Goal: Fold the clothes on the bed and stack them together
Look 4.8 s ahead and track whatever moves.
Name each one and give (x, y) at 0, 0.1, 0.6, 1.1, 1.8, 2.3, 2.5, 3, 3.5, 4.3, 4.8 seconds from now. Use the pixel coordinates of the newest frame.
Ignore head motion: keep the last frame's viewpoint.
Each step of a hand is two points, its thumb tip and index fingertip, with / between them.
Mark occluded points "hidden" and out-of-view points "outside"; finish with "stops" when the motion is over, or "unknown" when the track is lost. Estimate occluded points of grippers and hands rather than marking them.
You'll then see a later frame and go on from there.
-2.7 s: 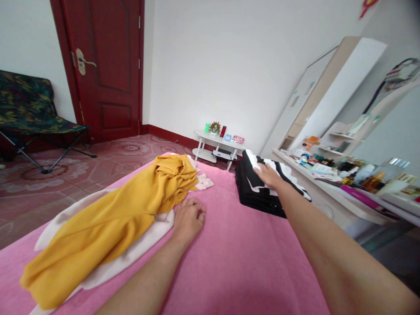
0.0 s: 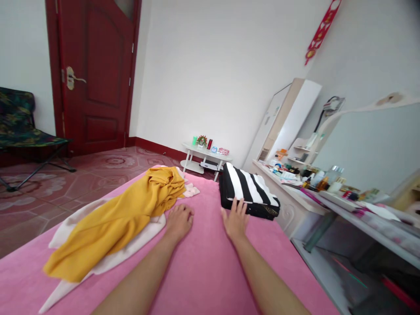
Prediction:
mustard yellow dress: (121, 214) (121, 214) (121, 214) (121, 214) (121, 214) (135, 208) (139, 206) (141, 207) (200, 230) (206, 269) (218, 267)
left hand: (192, 216)/(193, 214) (195, 218)/(193, 215) (201, 252)/(195, 232) (200, 254)/(194, 234) (200, 261)/(194, 240) unknown
right hand: (224, 207)/(236, 198) (215, 224)/(224, 214) (214, 258)/(221, 242) (217, 258)/(221, 243) (219, 254)/(220, 244) (218, 256)/(219, 245) (218, 257)/(218, 246) (219, 258)/(218, 248) unknown

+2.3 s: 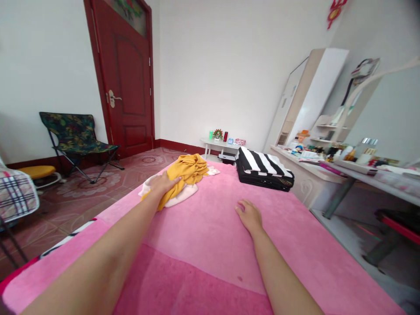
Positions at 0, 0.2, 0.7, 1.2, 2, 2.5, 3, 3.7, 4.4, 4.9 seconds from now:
mustard yellow dress: (178, 176) (180, 175) (181, 176) (222, 177) (230, 213) (238, 213) (238, 213) (237, 207) (230, 229) (230, 230)

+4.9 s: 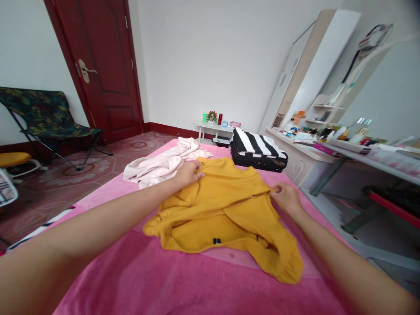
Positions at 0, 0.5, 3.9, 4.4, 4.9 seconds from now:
mustard yellow dress: (223, 210) (231, 206) (227, 204) (221, 233) (216, 188)
left hand: (204, 175)/(201, 173) (150, 164)/(134, 167) (180, 229)/(196, 218) (171, 175)/(176, 173) (212, 223)/(217, 196)

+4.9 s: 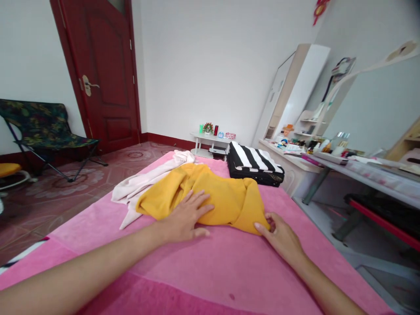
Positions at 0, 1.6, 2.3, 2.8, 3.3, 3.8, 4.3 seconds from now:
mustard yellow dress: (213, 199) (216, 197) (215, 198) (220, 199) (220, 198) (224, 201) (217, 205)
left hand: (210, 232)/(214, 206) (212, 226)/(215, 205) (157, 207)/(166, 199) (167, 152)/(168, 141) (176, 214)/(187, 202) (195, 208)/(196, 211) (190, 181)/(188, 177)
right hand: (258, 224)/(262, 221) (276, 184)/(283, 176) (236, 215)/(231, 215) (237, 215)/(233, 215) (260, 222)/(249, 208) (262, 226)/(262, 220) (260, 215)/(265, 217)

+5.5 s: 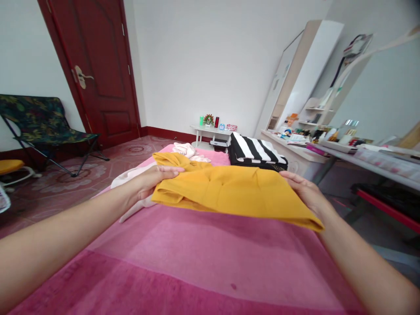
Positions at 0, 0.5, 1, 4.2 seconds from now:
mustard yellow dress: (230, 190) (221, 193) (216, 237) (222, 228)
left hand: (182, 178)/(184, 174) (182, 206)/(188, 204) outside (197, 193)/(196, 193)

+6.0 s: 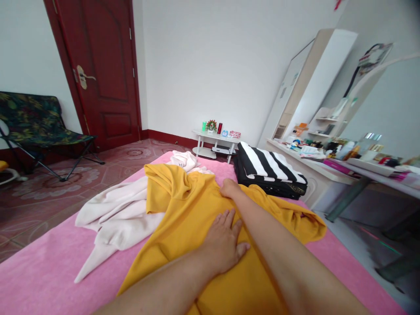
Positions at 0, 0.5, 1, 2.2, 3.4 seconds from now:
mustard yellow dress: (213, 241) (223, 258) (235, 267) (228, 268) (220, 263)
left hand: (251, 246)/(245, 219) (251, 243)/(239, 214) (252, 245)/(242, 219) (252, 245)/(243, 220) (208, 200)/(203, 195)
right hand: (221, 188)/(223, 185) (228, 192)/(225, 192) (304, 212)/(305, 211) (260, 202)/(267, 188) (242, 226)/(242, 212)

